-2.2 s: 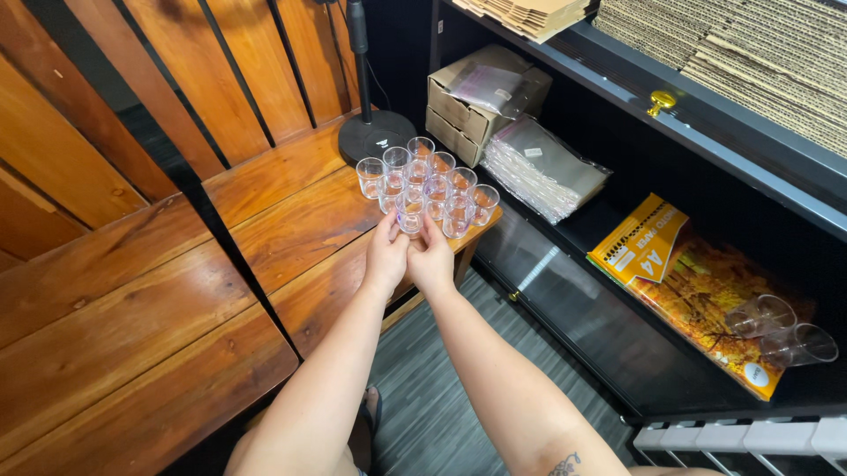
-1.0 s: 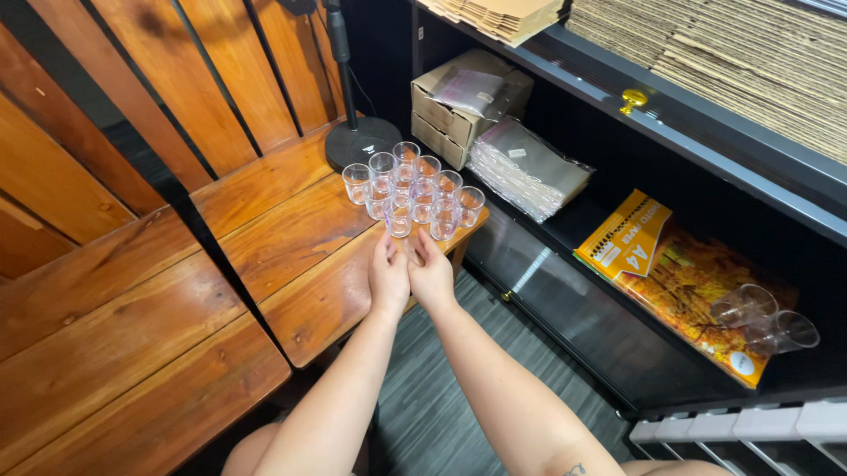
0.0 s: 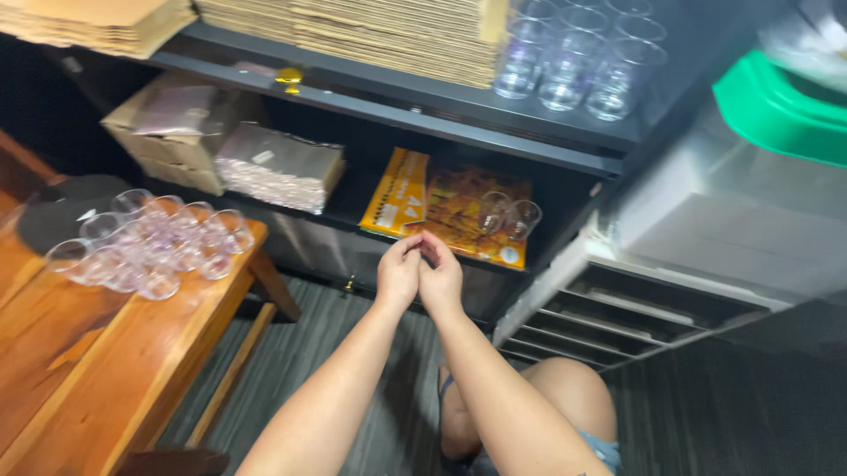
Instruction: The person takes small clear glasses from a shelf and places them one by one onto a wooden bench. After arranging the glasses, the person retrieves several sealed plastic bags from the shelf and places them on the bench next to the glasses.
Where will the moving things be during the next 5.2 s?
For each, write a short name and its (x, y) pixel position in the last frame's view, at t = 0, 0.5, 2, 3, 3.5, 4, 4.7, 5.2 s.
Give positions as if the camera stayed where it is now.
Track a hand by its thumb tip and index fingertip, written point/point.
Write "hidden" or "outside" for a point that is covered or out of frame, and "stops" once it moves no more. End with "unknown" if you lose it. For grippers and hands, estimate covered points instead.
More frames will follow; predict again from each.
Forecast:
small clear glass: (494, 212) (494, 212) (484, 220) (269, 262) (181, 289) (180, 290) (180, 288) (188, 289)
left hand: (415, 248)/(421, 233) (471, 227)/(472, 204) (473, 240)/(471, 208) (277, 297)/(246, 262) (197, 318)/(153, 288) (195, 319)/(154, 289) (198, 318)/(155, 290) (206, 320)/(160, 300)
right hand: (414, 256)/(424, 231) (478, 241)/(510, 220) (477, 242)/(497, 221) (282, 288)/(290, 251) (197, 310)/(200, 270) (194, 311)/(198, 271) (196, 311)/(201, 270) (200, 314)/(207, 272)

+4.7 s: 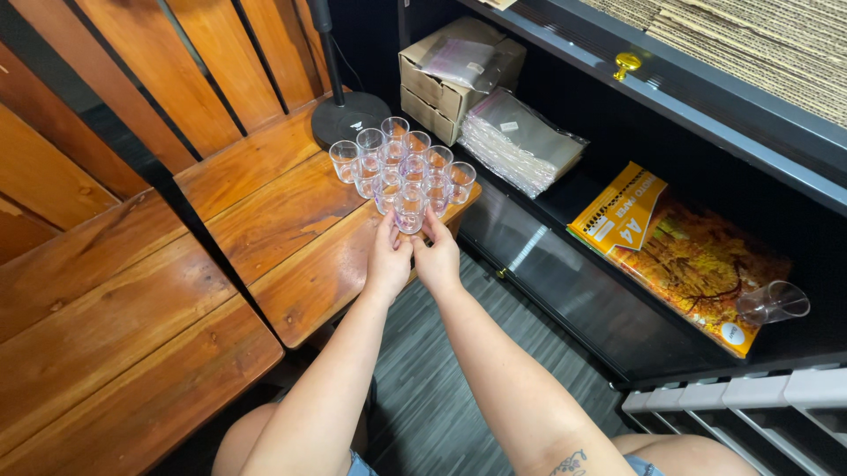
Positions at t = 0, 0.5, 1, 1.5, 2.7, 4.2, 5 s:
small clear glass: (773, 303) (773, 303) (773, 303) (773, 303) (764, 302) (385, 247) (341, 193)
left hand: (412, 243)/(391, 206) (420, 248)/(393, 216) (499, 269)/(505, 240) (652, 291)/(673, 273) (762, 312)/(765, 281) (389, 274)/(368, 237) (344, 213)/(328, 183)
right hand: (411, 237)/(428, 205) (415, 241)/(432, 209) (501, 260)/(512, 235) (656, 297)/(705, 285) (749, 302)/(794, 310) (381, 276)/(408, 241) (333, 217)/(361, 184)

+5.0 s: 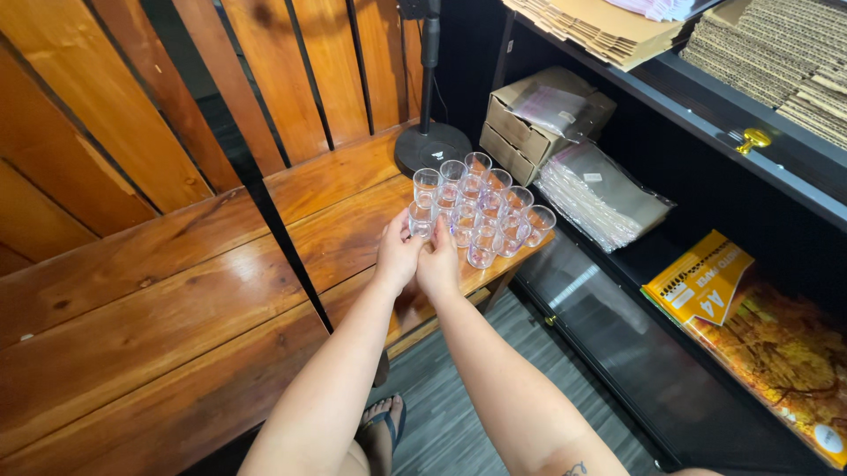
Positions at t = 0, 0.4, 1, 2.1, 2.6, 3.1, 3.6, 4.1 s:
left hand: (420, 238)/(408, 207) (419, 240)/(404, 206) (415, 312)/(409, 299) (420, 400)/(409, 320) (407, 375)/(405, 314) (413, 365)/(402, 309) (571, 248)/(562, 232) (589, 200)/(580, 196)
right hand: (411, 241)/(442, 213) (416, 243)/(441, 214) (408, 310)/(407, 285) (407, 321)/(407, 320) (433, 359)/(413, 310) (422, 359)/(413, 308) (583, 235)/(580, 224) (641, 223)/(649, 227)

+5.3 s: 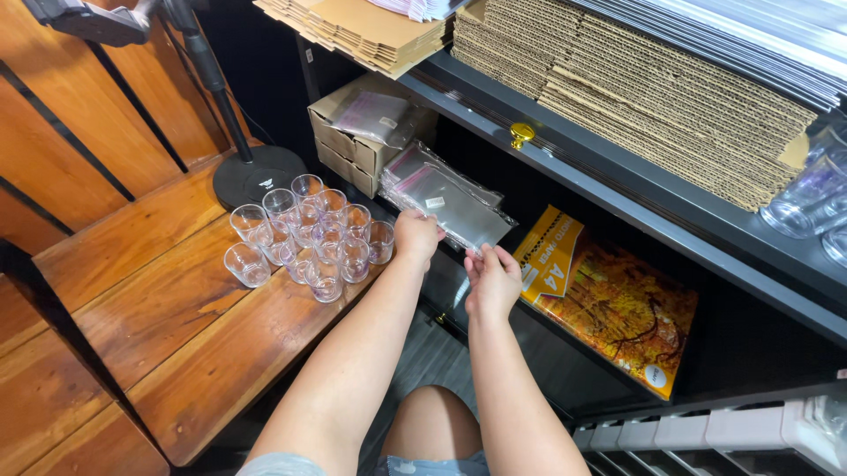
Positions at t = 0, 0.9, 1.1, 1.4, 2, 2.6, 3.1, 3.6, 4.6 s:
pack of clear plastic bags: (447, 208) (328, 215) (230, 247) (74, 347) (94, 400) (203, 374) (205, 370) stops
left hand: (433, 214)/(424, 214) (310, 225)/(297, 216) (214, 265)/(197, 257) (66, 375)/(42, 370) (67, 424)/(50, 418) (196, 408)/(208, 404) (196, 413)/(215, 403) (199, 414)/(213, 407) (320, 264)/(326, 257)
right hand: (484, 247)/(495, 248) (380, 278)/(396, 272) (299, 309)/(319, 300) (175, 384)/(196, 362) (160, 447)/(180, 425) (290, 339)/(293, 326) (294, 343)/(293, 325) (288, 347)/(290, 328) (393, 264)/(392, 255)

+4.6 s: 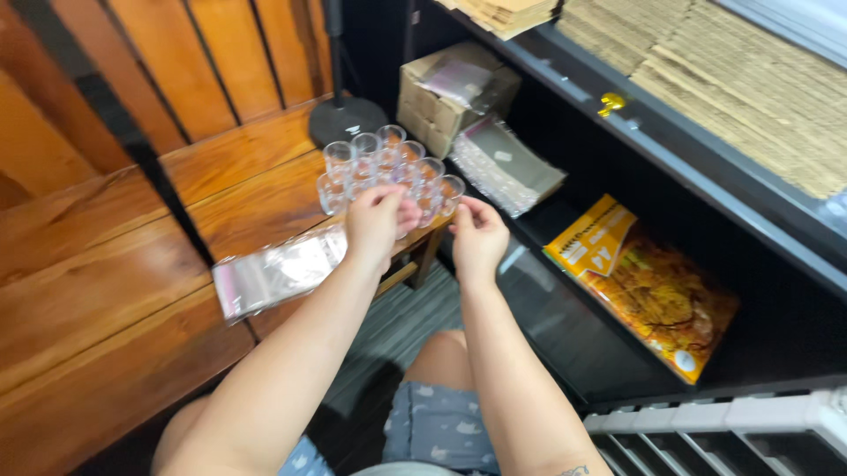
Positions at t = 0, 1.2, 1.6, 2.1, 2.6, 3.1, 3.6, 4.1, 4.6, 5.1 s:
pack of clear plastic bags: (511, 163) (511, 155) (510, 154) (509, 158) (507, 172) (506, 168) (466, 161) (332, 178) (288, 250) (295, 259)
left hand: (402, 193)/(405, 189) (511, 172)/(496, 168) (514, 180)/(494, 172) (502, 181)/(485, 177) (494, 182)/(478, 179) (491, 180)/(477, 176) (456, 179)/(436, 173) (322, 206)/(309, 201) (275, 275)/(289, 276) (289, 283)/(298, 286)
right hand: (460, 206)/(461, 198) (507, 202)/(531, 186) (528, 196)/(534, 188) (521, 205)/(539, 199) (529, 209)/(537, 216) (525, 211)/(535, 213) (499, 213)/(510, 211) (393, 222)/(403, 217) (360, 239)/(360, 229) (362, 246)/(360, 239)

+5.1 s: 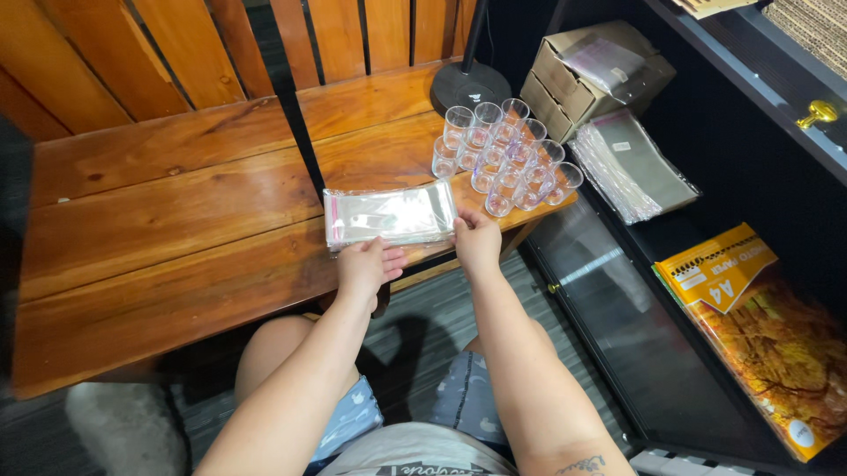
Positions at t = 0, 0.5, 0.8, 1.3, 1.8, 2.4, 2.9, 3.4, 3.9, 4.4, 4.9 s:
pack of clear plastic bags: (638, 161) (638, 161) (638, 161) (638, 161) (638, 161) (638, 161) (638, 161) (633, 162) (633, 160) (630, 169) (648, 182)
left hand: (382, 238)/(388, 243) (376, 243)/(388, 250) (375, 243)/(387, 251) (404, 242)/(417, 258) (563, 195)/(563, 196) (628, 170)/(604, 170) (632, 178)/(621, 190) (621, 179)/(619, 186) (626, 179)/(619, 184) (621, 176)/(609, 175) (636, 181)/(612, 174)
right hand: (457, 219)/(456, 211) (455, 220)/(456, 213) (452, 223)/(454, 215) (461, 221)/(471, 210) (625, 216)/(632, 210) (669, 208)/(671, 214) (664, 200)/(659, 215) (658, 204)/(651, 213) (653, 206)/(652, 213) (655, 215)/(666, 220) (669, 233)/(686, 237)

